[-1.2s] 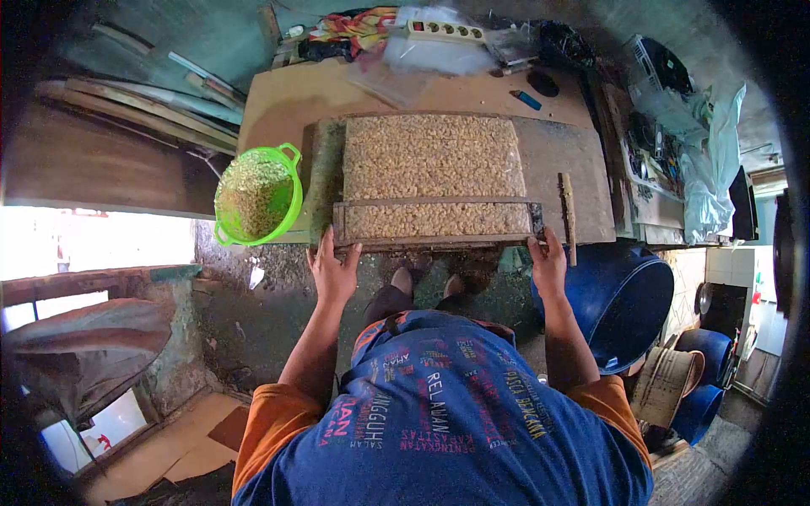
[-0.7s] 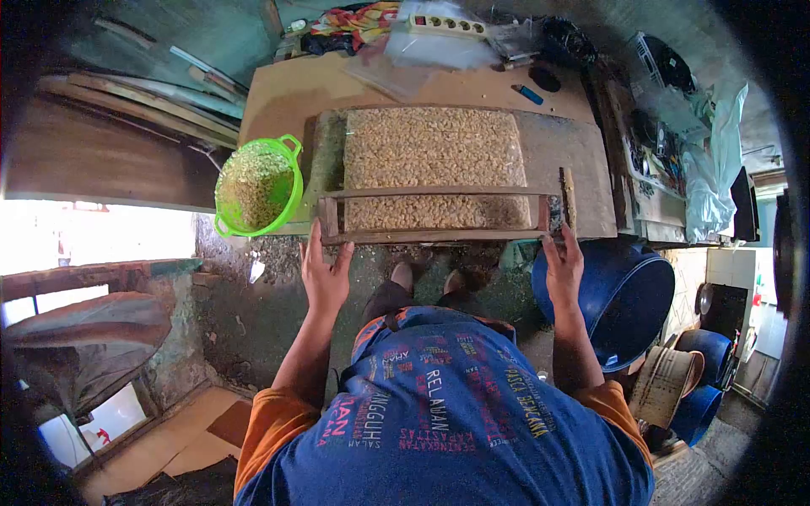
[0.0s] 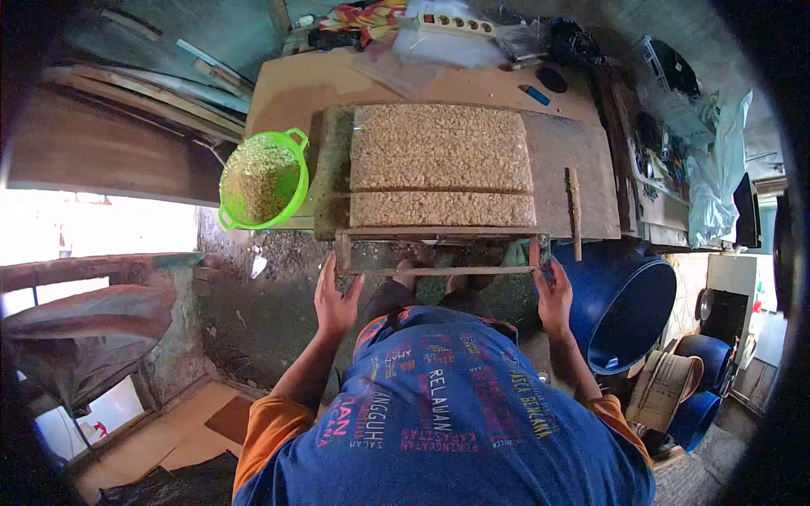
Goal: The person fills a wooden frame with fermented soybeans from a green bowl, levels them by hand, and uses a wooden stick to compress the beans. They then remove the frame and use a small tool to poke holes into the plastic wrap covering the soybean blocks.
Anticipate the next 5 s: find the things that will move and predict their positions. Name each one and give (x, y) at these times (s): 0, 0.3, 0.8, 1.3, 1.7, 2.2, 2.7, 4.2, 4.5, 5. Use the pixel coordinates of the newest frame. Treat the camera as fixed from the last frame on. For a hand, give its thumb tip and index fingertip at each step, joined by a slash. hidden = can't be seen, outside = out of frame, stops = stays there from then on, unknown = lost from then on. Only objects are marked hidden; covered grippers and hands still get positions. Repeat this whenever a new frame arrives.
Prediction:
rectangular wooden frame: (440, 250) (441, 244) (442, 244) (458, 273) (542, 213) (540, 174) (545, 171) (414, 61) stops
left hand: (360, 275)/(332, 250) (361, 267)/(333, 243) (350, 258)/(337, 245) (386, 256)/(375, 239) (427, 252)/(408, 219) (377, 293)/(371, 288) (366, 315)/(363, 315) (329, 296)/(330, 299) (346, 291)/(347, 295) (396, 287)/(391, 284)
right hand: (537, 270)/(546, 254) (536, 262)/(549, 247) (537, 262)/(546, 248) (548, 281)/(562, 251) (585, 244)/(587, 239) (565, 182)/(569, 178) (565, 179)/(570, 179) (495, 63)/(498, 54) (589, 193)/(595, 191) (585, 240)/(580, 253)

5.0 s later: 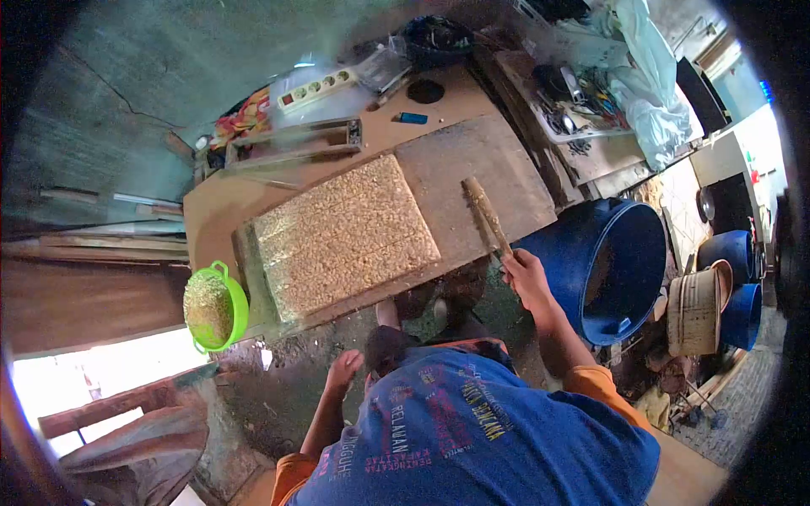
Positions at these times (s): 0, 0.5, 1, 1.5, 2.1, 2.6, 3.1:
wooden stick: (489, 219) (536, 311) (558, 344) (634, 365) (556, 212) (337, 102) (317, 113)
left hand: (358, 353)/(356, 350) (511, 310)/(515, 271) (515, 318)/(516, 314) (611, 330)/(632, 295) (392, 340)/(391, 342) (323, 409)/(328, 410) (265, 368)/(262, 365)
right hand: (505, 249)/(505, 264) (568, 316)/(570, 322) (596, 353)/(592, 361) (645, 395)/(639, 395) (581, 244)/(573, 251) (354, 113)/(354, 117) (336, 115)/(340, 117)

